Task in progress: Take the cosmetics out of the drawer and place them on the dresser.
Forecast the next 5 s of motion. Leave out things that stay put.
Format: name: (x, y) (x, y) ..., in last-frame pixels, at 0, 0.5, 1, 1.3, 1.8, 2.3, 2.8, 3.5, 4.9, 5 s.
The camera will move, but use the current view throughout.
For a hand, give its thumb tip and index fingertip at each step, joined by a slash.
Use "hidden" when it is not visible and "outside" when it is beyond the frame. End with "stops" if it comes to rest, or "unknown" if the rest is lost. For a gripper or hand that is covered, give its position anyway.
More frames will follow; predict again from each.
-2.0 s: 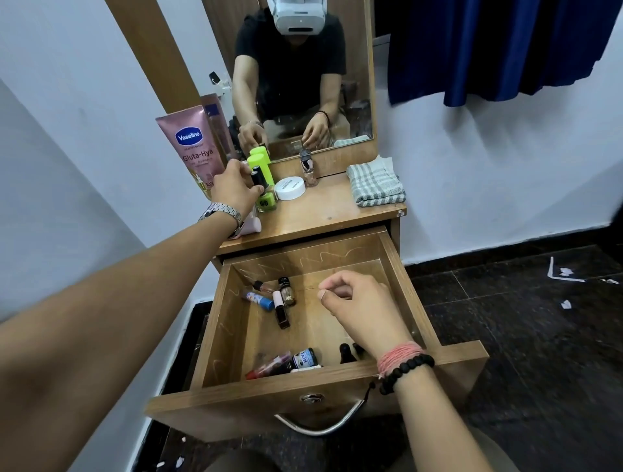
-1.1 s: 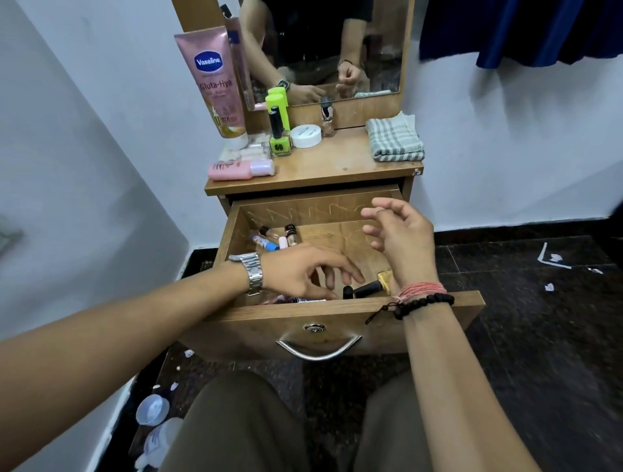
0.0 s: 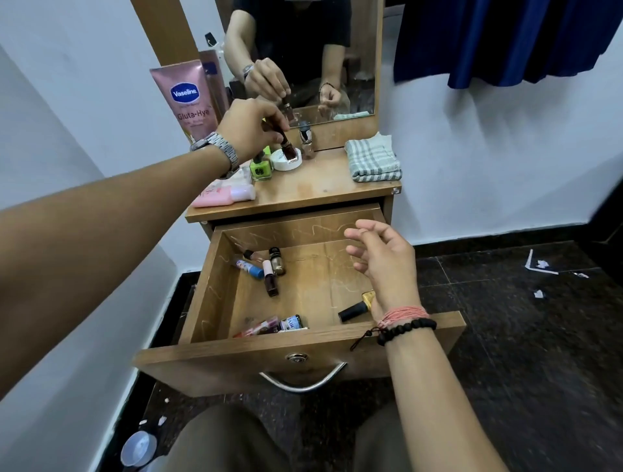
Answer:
dark red nail polish with black cap: (287, 149) (304, 150) (325, 144) (321, 145) stops
yellow nail polish bottle: (361, 307) (361, 307) (361, 307) (361, 307) (361, 307) (359, 291) (263, 161) (255, 170) stops
gold glitter nail polish bottle: (276, 261) (276, 261) (276, 261) (276, 261) (276, 261) (276, 261) (276, 261) (276, 261) (310, 250) (319, 233)
left hand: (281, 136)/(285, 128) (304, 135)/(306, 127) (321, 130)/(327, 116) (318, 129)/(324, 119) (374, 205)/(373, 201) (348, 286)/(351, 274) (265, 143)/(254, 135) (259, 150)/(245, 140) (317, 225)/(317, 238) (320, 229)/(322, 231)
right hand: (359, 230)/(355, 222) (357, 230)/(354, 221) (356, 234)/(353, 222) (360, 230)/(357, 219) (451, 233)/(463, 214) (435, 231)/(440, 214) (408, 229)/(410, 213) (398, 228)/(400, 214) (312, 255)/(321, 228) (311, 253)/(325, 228)

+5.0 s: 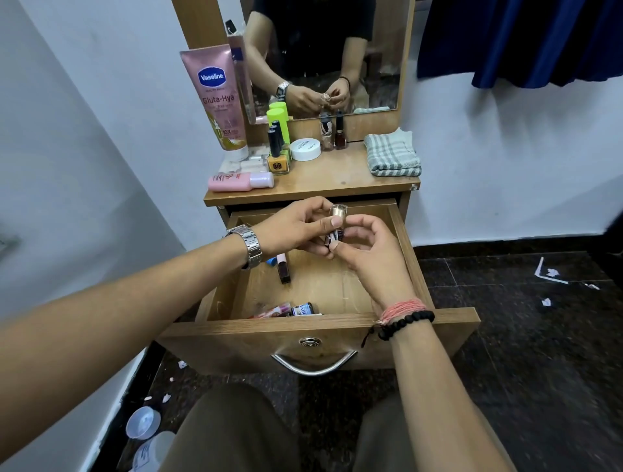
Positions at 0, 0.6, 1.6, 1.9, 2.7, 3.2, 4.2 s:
gold glitter nail polish bottle: (337, 223) (331, 140) (326, 147) stops
dark nail polish with pale pink cap: (283, 269) (283, 269) (283, 269) (283, 269) (302, 253) (340, 140) (344, 139)
left hand: (339, 220)/(340, 221) (335, 141)/(331, 130) (332, 139)/(333, 123) (338, 127)/(331, 116) (299, 254)/(305, 243) (336, 141)/(343, 131) (351, 110)/(350, 96)
right hand: (328, 242)/(343, 218) (346, 229)/(348, 219) stops

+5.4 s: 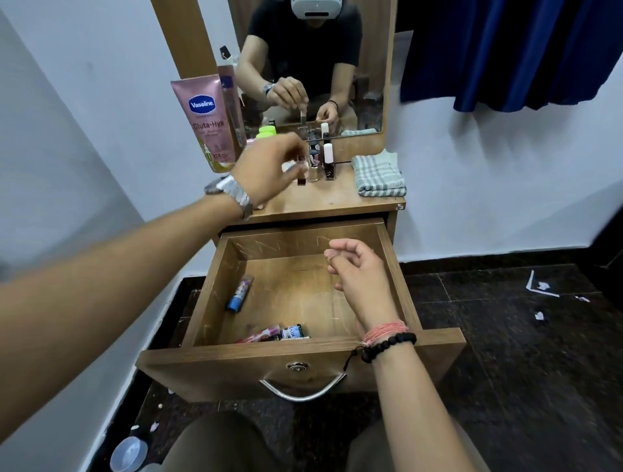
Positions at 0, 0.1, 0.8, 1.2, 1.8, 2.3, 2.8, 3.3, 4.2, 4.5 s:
slim nude lipstick with black base: (301, 172) (299, 159) (288, 174) stops
lip balm with blue base: (239, 294) (239, 294) (239, 294) (239, 294) (235, 304) (295, 166) (301, 165) (301, 169) (294, 168) (294, 168)
black nail polish with blue label: (289, 333) (289, 333) (289, 333) (289, 333) (289, 333) (289, 333) (289, 333) (289, 333) (289, 333) (296, 309)
left hand: (307, 163)/(305, 151) (306, 148)/(302, 137) (291, 164)/(286, 158) (289, 156)/(287, 147) (258, 287)/(258, 273) (294, 163)/(298, 150) (304, 158)/(302, 123) (305, 159)/(304, 132) (243, 305)/(251, 308) (227, 306)/(241, 307)
right hand: (330, 250)/(328, 245) (331, 250)/(329, 245) (331, 249)/(330, 243) (331, 250)/(329, 244) (332, 250)/(331, 244) (332, 249)/(331, 243) (335, 249)/(333, 242) (335, 249)/(333, 242) (312, 273)/(307, 263) (288, 327)/(296, 318)

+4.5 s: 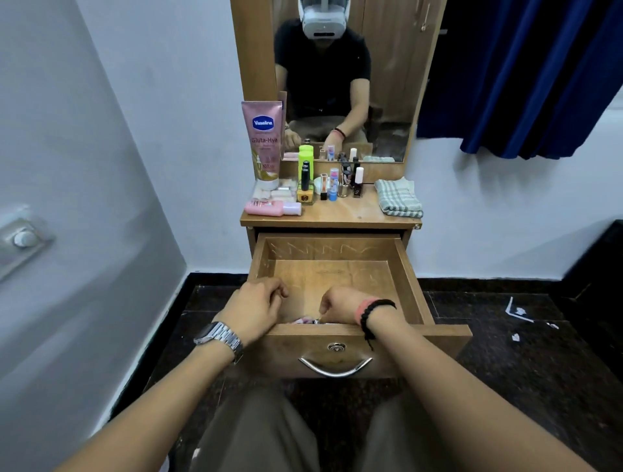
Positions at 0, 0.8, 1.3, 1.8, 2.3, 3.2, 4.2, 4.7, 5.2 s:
black nail polish with blue label: (331, 303) (353, 250) (375, 185) (370, 176) stops
lip balm with red base: (305, 320) (305, 320) (305, 320) (305, 320) (305, 320) (313, 290) (310, 192) stops
left hand: (277, 293)/(287, 295) (284, 293)/(289, 299) (288, 296)/(293, 303) (289, 296)/(295, 302) (287, 299)/(292, 309) (282, 297)/(290, 306) (285, 295)/(289, 306) (285, 297)/(288, 307) (301, 301)/(302, 322)
right hand: (319, 318)/(324, 312) (351, 253)/(353, 247) (373, 189)/(379, 174) (371, 179)/(377, 164) (398, 183)/(387, 170) (313, 288)/(311, 283) (312, 186)/(317, 165) (310, 187)/(317, 166) (357, 301)/(347, 306)

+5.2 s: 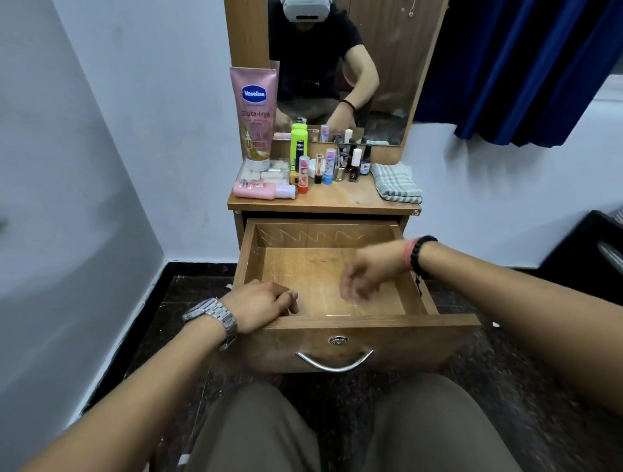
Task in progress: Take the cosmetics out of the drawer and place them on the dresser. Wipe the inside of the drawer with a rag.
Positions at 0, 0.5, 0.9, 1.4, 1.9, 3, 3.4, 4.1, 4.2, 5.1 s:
lip balm with yellow base: hidden (335, 311) (311, 300) (342, 235) (351, 197) (313, 175) stops
green and white checked rag: (396, 182) (396, 182) (396, 182) (396, 182) (396, 182) (396, 182) (396, 182) (396, 182) (396, 182) (415, 186)
left hand: (297, 291)/(297, 313) (304, 311)/(309, 319) (304, 314)/(304, 318) (308, 307)/(310, 316) (309, 307)/(311, 319) (308, 309)/(305, 319) (313, 302)/(305, 325) (306, 289)/(303, 307) (305, 291)/(306, 302) (406, 186)/(401, 189)
right hand: (356, 290)/(345, 296) (351, 313)/(340, 316) (311, 312)/(314, 302) (338, 230)/(335, 236) (348, 196)/(357, 194) (313, 166)/(314, 144) (325, 160)/(331, 138) (353, 242)/(355, 227) (366, 248)/(367, 232) (434, 250)/(447, 238)

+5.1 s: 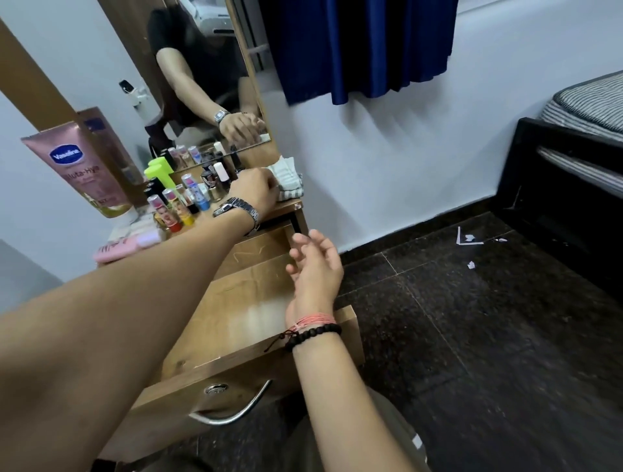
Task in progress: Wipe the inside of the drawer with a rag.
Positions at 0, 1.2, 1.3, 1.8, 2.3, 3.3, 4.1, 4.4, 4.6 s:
green and white checked rag: (285, 179) (235, 272) (234, 255) (200, 300) (164, 358) (144, 308) (138, 301) (135, 318) (117, 352)
left hand: (273, 184)/(273, 187) (146, 406)/(157, 377) (144, 402)/(157, 385) (88, 386)/(106, 369) (93, 386)/(110, 376) (100, 383)/(110, 384) (102, 383)/(110, 382) (103, 379)/(109, 378) (104, 381)/(114, 377)
right hand: (302, 248)/(308, 231) (220, 278)/(227, 256) (213, 298)/(225, 280) (208, 314)/(208, 291) (172, 352)/(178, 357) (85, 325)/(133, 322) (86, 331)/(144, 300) (83, 350)/(136, 351) (124, 376)/(126, 385)

